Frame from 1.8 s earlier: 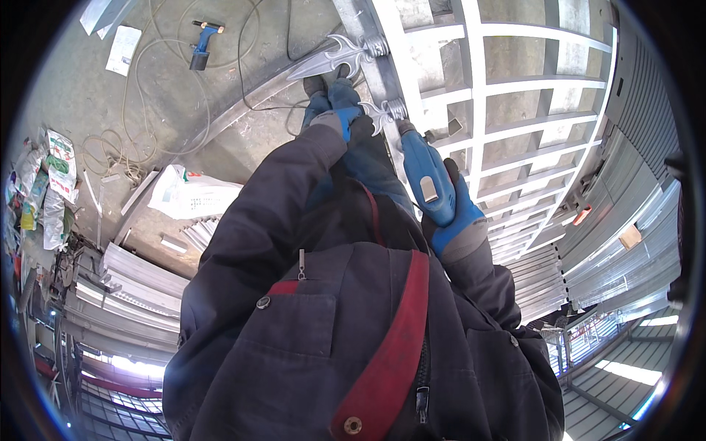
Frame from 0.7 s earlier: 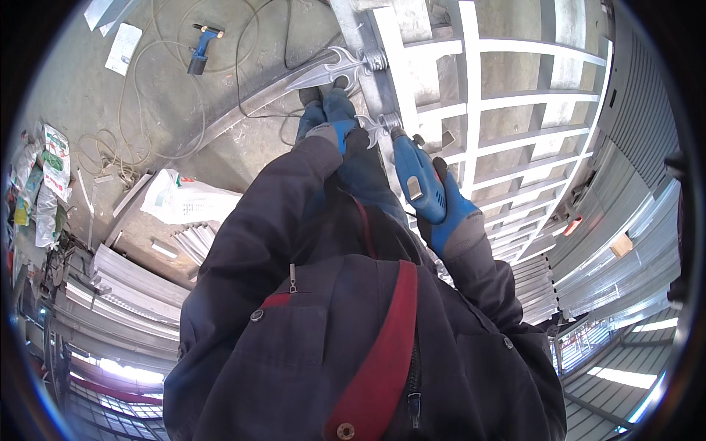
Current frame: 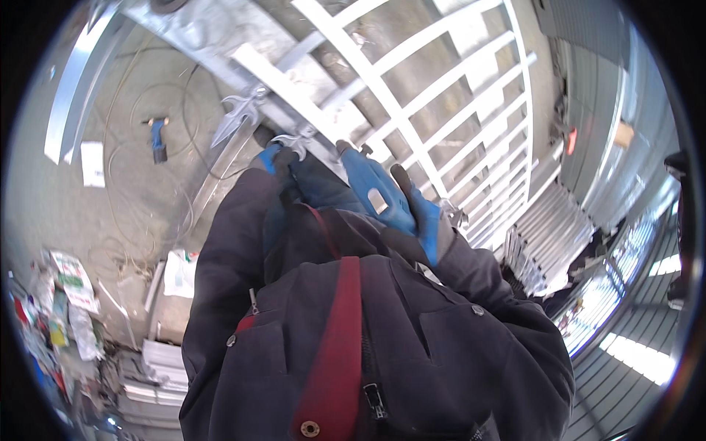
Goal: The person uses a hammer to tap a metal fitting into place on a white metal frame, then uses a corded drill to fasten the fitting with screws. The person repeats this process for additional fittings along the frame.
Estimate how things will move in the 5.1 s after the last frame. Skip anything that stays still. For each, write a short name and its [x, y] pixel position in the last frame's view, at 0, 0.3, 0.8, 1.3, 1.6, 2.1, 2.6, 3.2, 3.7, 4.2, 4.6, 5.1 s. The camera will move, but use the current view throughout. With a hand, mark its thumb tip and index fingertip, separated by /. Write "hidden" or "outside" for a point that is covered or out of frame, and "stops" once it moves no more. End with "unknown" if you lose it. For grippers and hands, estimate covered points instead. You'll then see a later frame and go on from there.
blue corded drill: [373, 187] [425, 164] [406, 165] stops
left hand: [290, 155]/[289, 154] [277, 145]/[276, 152] [263, 134]/[261, 146] [263, 134]/[261, 145] [263, 135]/[260, 145] [264, 137]/[262, 148] [265, 137]/[262, 149] [266, 138]/[265, 150] [286, 140]/[285, 150] [292, 143]/[292, 153] [291, 142]/[292, 148] [286, 144]/[284, 136]
right hand: [390, 235]/[402, 170] [391, 183]/[425, 161] [383, 188]/[411, 175] [434, 221]/[436, 217] [432, 220]/[436, 213] [428, 215]/[434, 208] [431, 213]/[436, 209] [444, 224]/[443, 223] [320, 138]/[329, 134] [310, 136]/[320, 130] [317, 136]/[320, 131] [341, 178]/[354, 162]

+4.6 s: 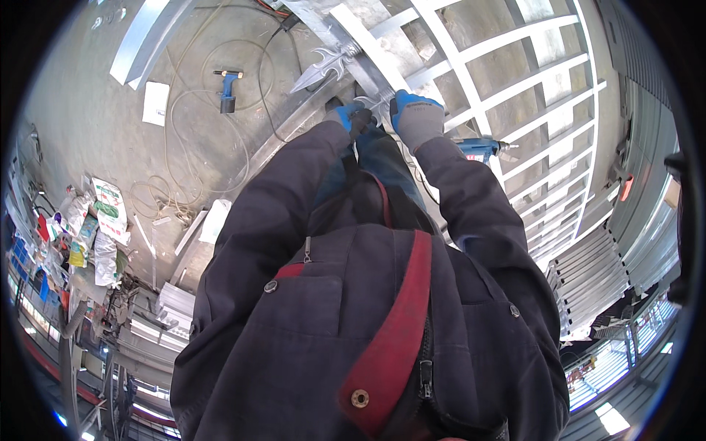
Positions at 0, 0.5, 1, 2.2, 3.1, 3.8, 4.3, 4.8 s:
silver spear-shaped metal finial: hidden hidden [505, 230] [456, 243] [420, 179] [382, 143] [385, 143] [387, 145]
left hand: [368, 111]/[367, 118] [362, 112]/[360, 105] [297, 121]/[294, 118] [466, 234]/[462, 216] [398, 187]/[406, 170] [375, 152]/[374, 144] [379, 152]/[378, 151] [382, 157]/[378, 149]
right hand: [396, 108]/[399, 105] [411, 155]/[425, 144] [492, 237]/[494, 238] [460, 231]/[455, 211] [457, 174]/[445, 167] [432, 142]/[435, 119] stops

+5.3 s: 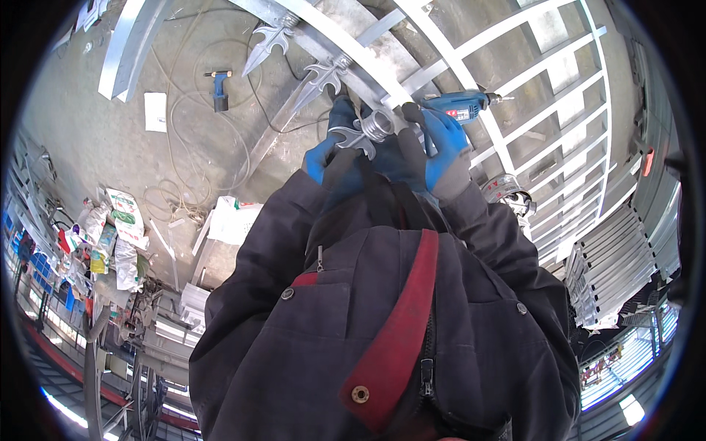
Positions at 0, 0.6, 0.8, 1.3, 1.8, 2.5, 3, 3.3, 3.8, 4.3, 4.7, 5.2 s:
silver spear-shaped metal finial: [357, 136] [377, 137] [375, 135] [373, 136] [388, 140] [377, 164] [363, 117] [365, 120] [371, 112] [375, 126] [379, 140] [386, 163]
left hand: [351, 161]/[353, 151] [361, 159]/[365, 139] [357, 161]/[356, 139] [344, 172]/[343, 154] [376, 171]/[370, 175] [366, 183]/[360, 171] [354, 130]/[341, 127] [356, 132]/[343, 132] [371, 140]/[348, 118] [374, 158]/[357, 138] [360, 146]/[344, 131] [367, 177]/[367, 186]
right hand: [406, 134]/[411, 110] [408, 148]/[416, 124] [412, 141]/[422, 122] [416, 132]/[422, 121] [436, 138]/[441, 111] [416, 172]/[426, 158] [405, 148]/[410, 145] [404, 141]/[412, 146] [404, 134]/[408, 136] [416, 135]/[417, 134] [426, 136]/[424, 131] [456, 151]/[444, 126]

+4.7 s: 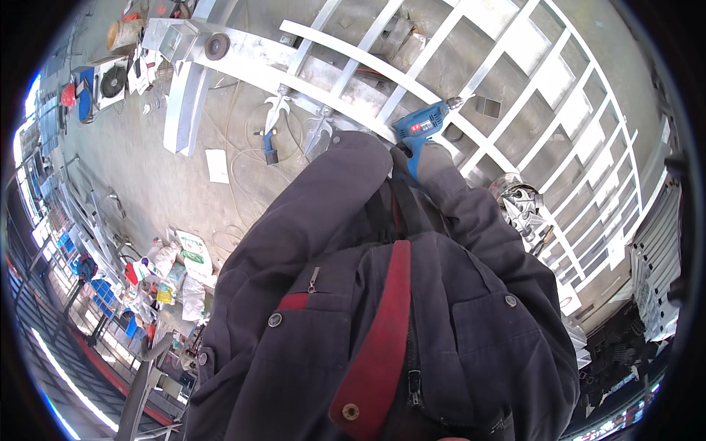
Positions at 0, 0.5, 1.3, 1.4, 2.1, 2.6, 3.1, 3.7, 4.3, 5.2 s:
blue corded drill: [420, 123] [420, 123] [420, 123] [420, 123] [420, 123] [420, 123] [420, 123] [432, 126] [443, 126] [430, 170]
silver spear-shaped metal finial: [357, 164] [354, 178] [353, 165] [358, 160] [374, 149] [378, 149] [381, 145] stops
left hand: [357, 174]/[347, 165] [340, 190]/[343, 197] [350, 181]/[349, 171] [357, 172]/[358, 162] [366, 158]/[367, 150] [370, 160]/[370, 151] [373, 154]/[374, 148] [376, 150]/[378, 154] [371, 156]/[374, 161] [374, 154]/[375, 162]
right hand: [394, 152]/[402, 150] [390, 152]/[383, 137] [391, 151]/[391, 141] [406, 156]/[407, 147] [404, 164]/[404, 155] [404, 167]/[403, 159] [404, 173]/[406, 164] [421, 161]/[444, 143] [425, 161]/[455, 138] [423, 213]/[439, 171]

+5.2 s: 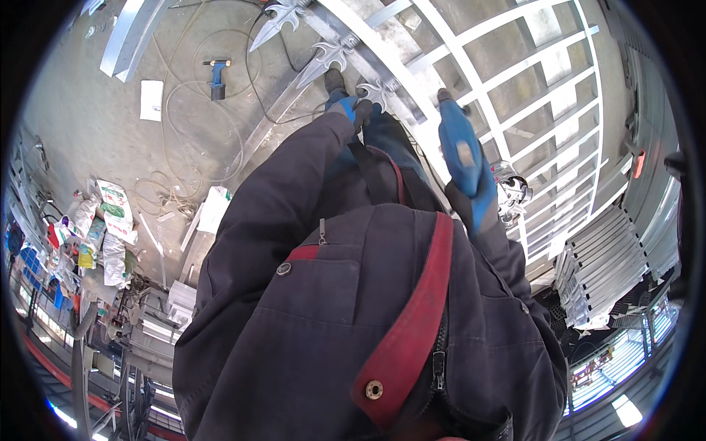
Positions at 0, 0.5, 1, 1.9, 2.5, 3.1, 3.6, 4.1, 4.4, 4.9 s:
blue corded drill: [460, 143] [448, 137] [433, 129] [422, 122] [418, 120] [410, 131] [416, 123] [414, 116] [415, 111] [418, 104]
right hand: [451, 188]/[470, 147] [446, 170]/[458, 137] [433, 163]/[456, 123] [426, 160]/[447, 119] [417, 170]/[426, 145] [409, 178]/[437, 140] [412, 165]/[442, 119] [410, 158]/[442, 118] [412, 154]/[445, 112] [418, 151]/[449, 110]

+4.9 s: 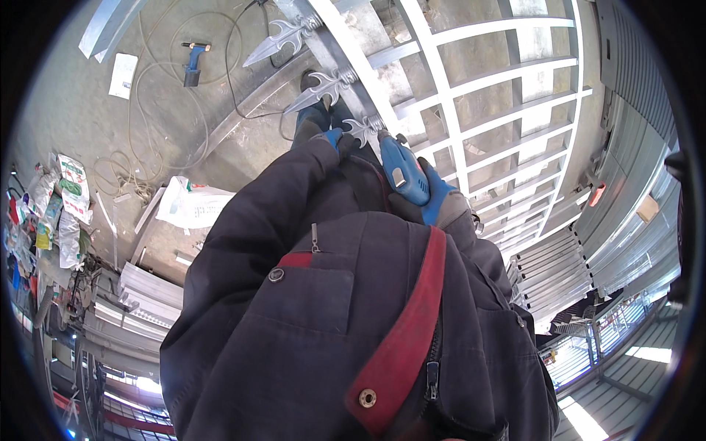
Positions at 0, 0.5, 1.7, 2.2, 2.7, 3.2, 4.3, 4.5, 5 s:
blue corded drill: [404, 170] [407, 167] [397, 172] [396, 173] [398, 170] [399, 168] [418, 180] [441, 191] [443, 166]
silver spear-shaped metal finial: [361, 130] [361, 131] [358, 131] [359, 131] [362, 131] [364, 128] [361, 125] [354, 126] [336, 118]
left hand: [352, 139]/[342, 141] [350, 140]/[342, 141] [350, 141]/[340, 141] [351, 141]/[343, 141] [353, 140]/[344, 142] [354, 139]/[345, 141] [351, 139]/[345, 137] [347, 137]/[342, 139] [332, 125]/[326, 129]
right hand: [392, 204]/[425, 161] [392, 198]/[419, 163] [388, 202]/[416, 164] [382, 201]/[417, 162] [385, 200]/[420, 161] [385, 198]/[419, 159] [411, 211]/[436, 165] [426, 224]/[456, 182] [414, 179]/[453, 173]

